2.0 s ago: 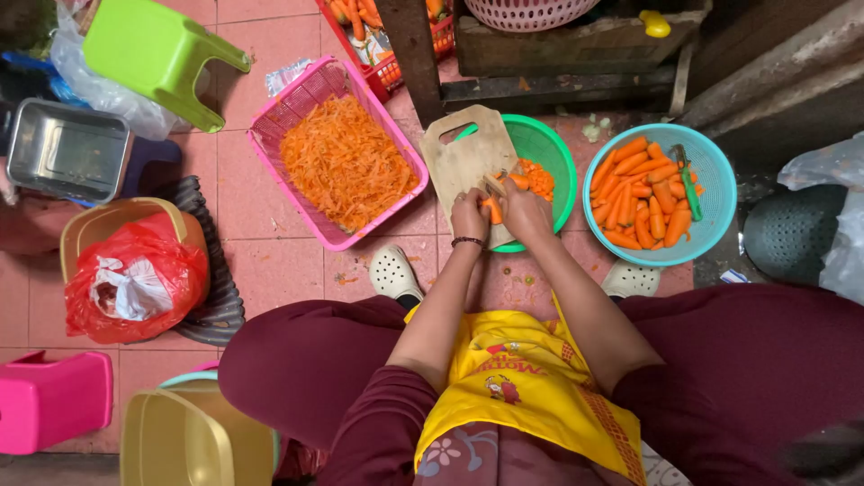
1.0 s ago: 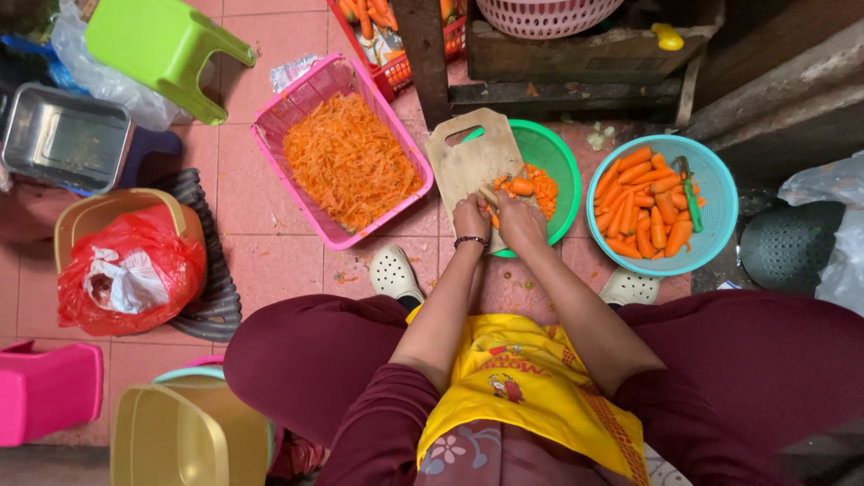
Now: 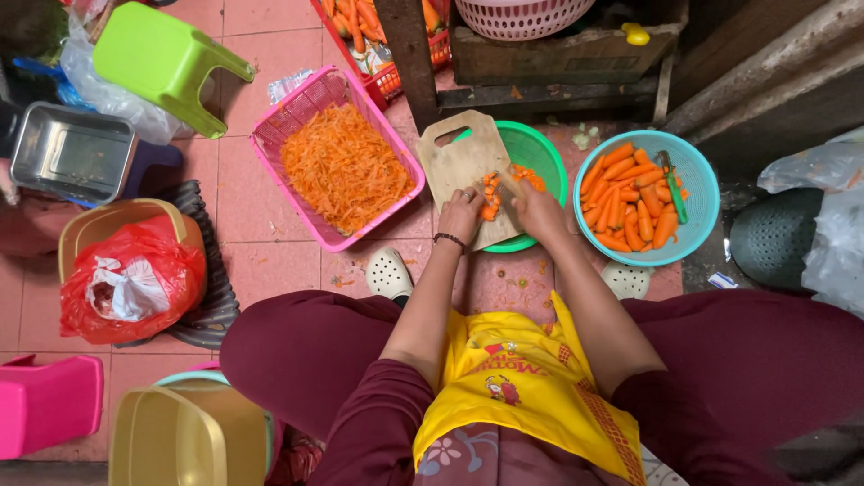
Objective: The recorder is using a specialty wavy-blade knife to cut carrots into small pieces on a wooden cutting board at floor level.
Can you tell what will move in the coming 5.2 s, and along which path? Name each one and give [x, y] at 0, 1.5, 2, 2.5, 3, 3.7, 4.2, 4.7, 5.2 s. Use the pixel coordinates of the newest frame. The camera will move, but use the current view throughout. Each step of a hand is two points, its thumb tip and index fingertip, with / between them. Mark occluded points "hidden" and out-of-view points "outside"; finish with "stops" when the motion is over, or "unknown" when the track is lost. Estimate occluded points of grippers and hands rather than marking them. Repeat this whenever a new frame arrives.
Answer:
wavy-blade knife with wooden handle: [508, 185] [481, 196] [480, 195] [477, 197] [539, 189] [491, 187] [493, 187] [520, 182] [492, 187]
carrot piece: [508, 182] [508, 182] [508, 182] [508, 182] [517, 185] [455, 185] [475, 202] [483, 202] [484, 201]
left hand: [481, 217]/[482, 205] [477, 217]/[475, 213] [477, 214]/[475, 212] [478, 212]/[473, 212] [515, 192]/[521, 177] [454, 185]/[449, 174] [482, 214]/[476, 194] [481, 204]/[473, 201] [486, 205]/[479, 203]
right hand: [516, 203]/[520, 192] [494, 211]/[495, 201] [494, 210]/[493, 195] [490, 214]/[486, 206] [545, 196]/[552, 186] [490, 194]/[495, 179] [497, 199]/[501, 182] [531, 192]/[534, 180] [502, 206]/[502, 196]

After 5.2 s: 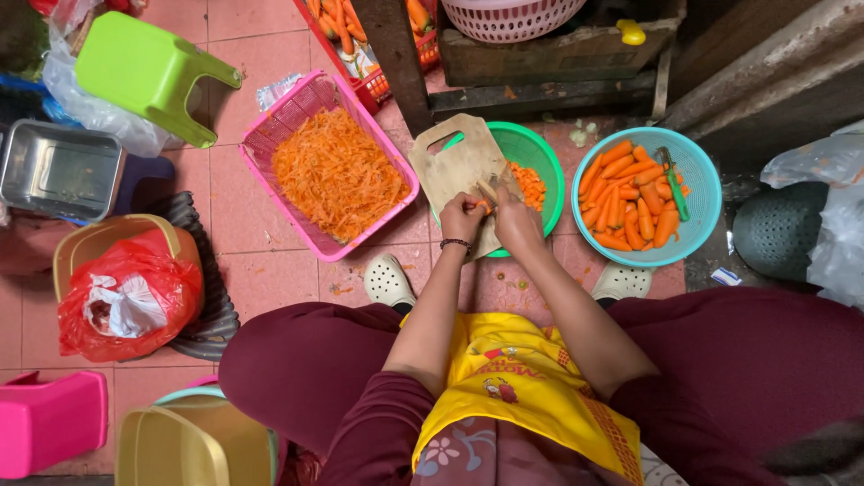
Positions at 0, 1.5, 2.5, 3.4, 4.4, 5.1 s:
wavy-blade knife with wooden handle: [490, 192] [486, 198] [485, 195] [508, 182] [500, 202] [497, 205]
carrot piece: [482, 205] [474, 209] [483, 212] [492, 213] [483, 218] [487, 225]
right hand: [501, 211]/[500, 201] [501, 219]/[492, 195] [499, 219]/[493, 196] [519, 194]/[520, 181] [513, 218]/[511, 207] [513, 220]/[511, 211]

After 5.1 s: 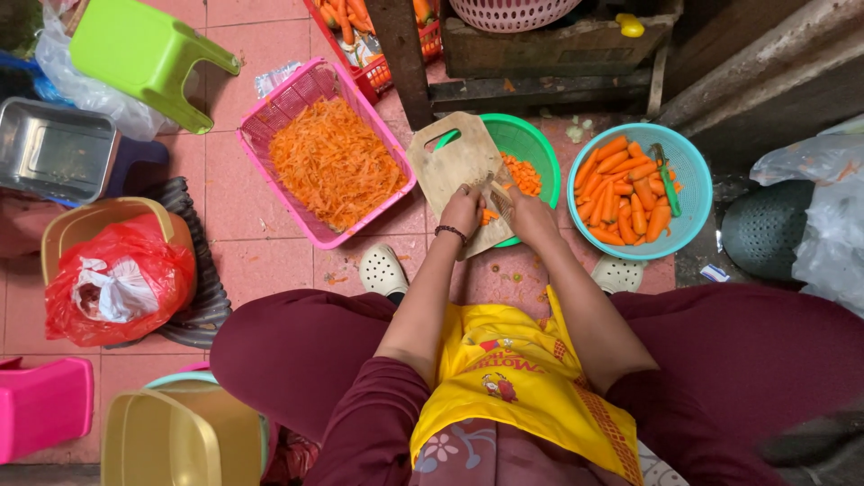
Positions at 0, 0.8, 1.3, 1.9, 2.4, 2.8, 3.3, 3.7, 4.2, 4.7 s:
wavy-blade knife with wooden handle: [498, 194] [491, 191] [484, 190] [482, 189] [482, 192] [484, 191] [478, 191] [516, 176] [524, 214] [489, 200]
short carrot chunk: [509, 186] [509, 186] [509, 186] [509, 186] [509, 186] [509, 186] [509, 186] [501, 181] [491, 174] [464, 193]
left hand: [482, 207]/[481, 207] [487, 216]/[477, 202] [486, 215]/[481, 204] [483, 213]/[480, 205] [487, 212]/[479, 207] [485, 213]/[479, 208] [478, 206]/[475, 205] [495, 202]/[492, 192] [497, 177]/[493, 163] [476, 204]/[466, 193]
right hand: [514, 210]/[511, 201] [503, 212]/[501, 200] [498, 210]/[495, 197] [493, 209]/[487, 189] [495, 213]/[488, 199] [497, 209]/[495, 200] [491, 207]/[487, 196] [524, 187]/[527, 174] [536, 221]/[531, 205] [493, 212]/[495, 202]

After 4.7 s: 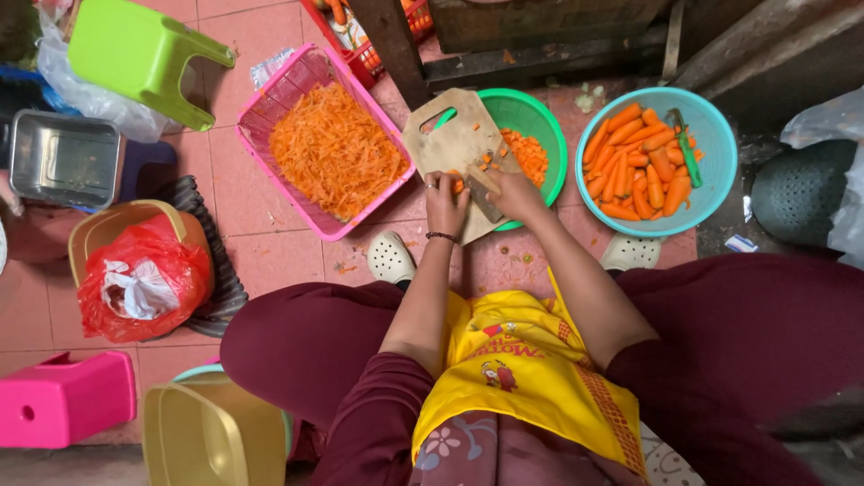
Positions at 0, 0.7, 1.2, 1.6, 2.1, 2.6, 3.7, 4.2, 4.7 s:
wavy-blade knife with wooden handle: [483, 186] [493, 176] [479, 182] [477, 177] [496, 167] [495, 167] [487, 179] [484, 187] [504, 177]
left hand: [470, 191]/[458, 180] [480, 197]/[471, 185] [480, 200]/[472, 192] [471, 198]/[465, 187] [490, 191]/[469, 182] [487, 197]/[478, 181] [482, 210]/[474, 194] [478, 211]/[476, 201] [463, 199]/[453, 194]
right hand: [488, 198]/[489, 187] [505, 192]/[505, 181] [489, 200]/[490, 190] [488, 197]/[489, 184] [504, 177]/[511, 165] [504, 187]/[506, 178] [492, 195]/[498, 186] [492, 204]/[496, 192] [508, 185]/[515, 177]

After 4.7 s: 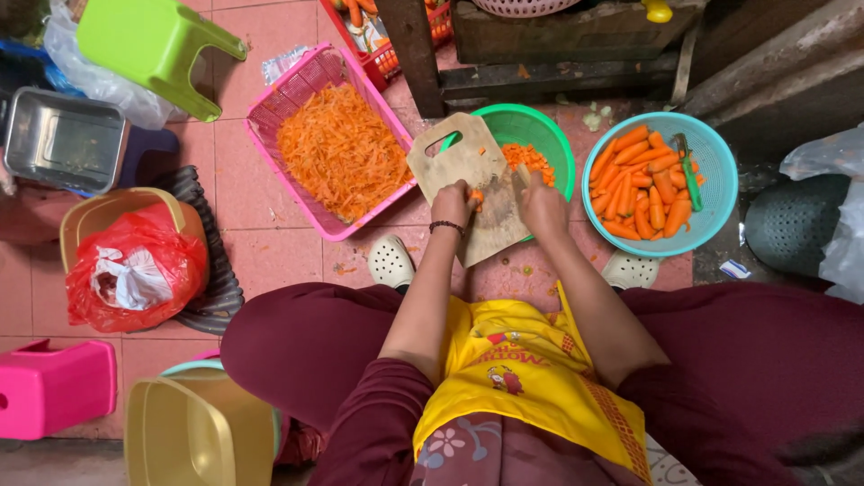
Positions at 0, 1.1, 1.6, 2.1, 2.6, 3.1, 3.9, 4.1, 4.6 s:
wavy-blade knife with wooden handle: [521, 184] [486, 196] [481, 201] [519, 183] [502, 185] [499, 186] [489, 189] stops
short carrot chunk: [474, 196] [481, 210] [475, 210] [488, 206] [494, 203] [491, 205] [487, 206] hidden hidden
left hand: [476, 203]/[467, 197] [479, 214]/[479, 208] [474, 213]/[476, 209] [489, 209]/[489, 204] [494, 211]/[492, 200] [493, 212]/[489, 203] [487, 204]/[485, 203] [487, 206]/[483, 207] [452, 197]/[427, 174]
right hand: [525, 191]/[532, 184] [492, 214]/[494, 201] [489, 220]/[492, 202] [523, 194]/[530, 186] [507, 200]/[509, 190] [505, 201]/[507, 193] [500, 207]/[498, 199] [499, 207]/[497, 197] [498, 199]/[503, 194]

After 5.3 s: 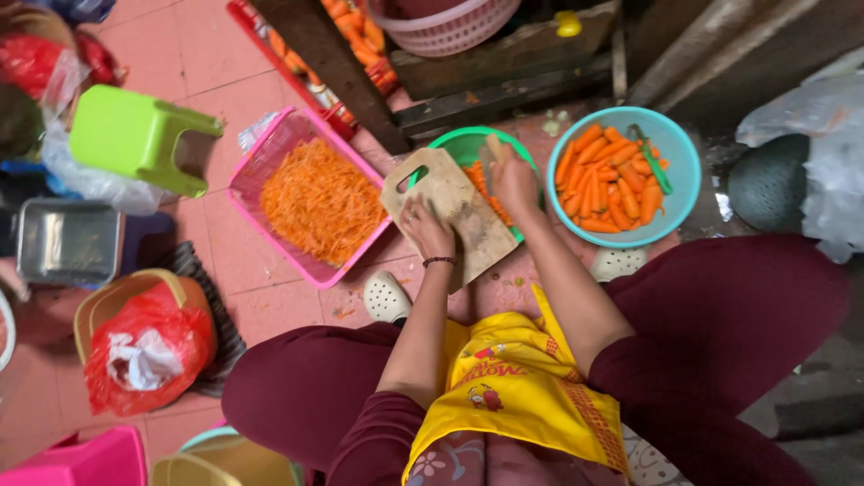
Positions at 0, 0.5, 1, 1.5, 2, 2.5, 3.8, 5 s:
wavy-blade knife with wooden handle: [490, 159] [620, 124] [581, 181] [584, 166] [454, 199] [452, 207] [441, 212] [445, 215]
small peeled carrot: hidden hidden hidden [454, 211] [455, 218] [452, 223] [441, 229] [451, 228]
left hand: [440, 222]/[424, 194] [561, 174]/[566, 173] [538, 155]/[543, 143] [457, 219]/[448, 210] [460, 223]/[456, 213] [459, 227]/[453, 217] [444, 235]/[441, 224] [449, 231]/[445, 225]
right hand: [495, 166]/[503, 156] [621, 126]/[636, 120] [581, 180]/[588, 173] [584, 163]/[599, 152] [463, 210]/[462, 202] [466, 220]/[462, 212] [453, 224]/[450, 214] [454, 226]/[454, 217]

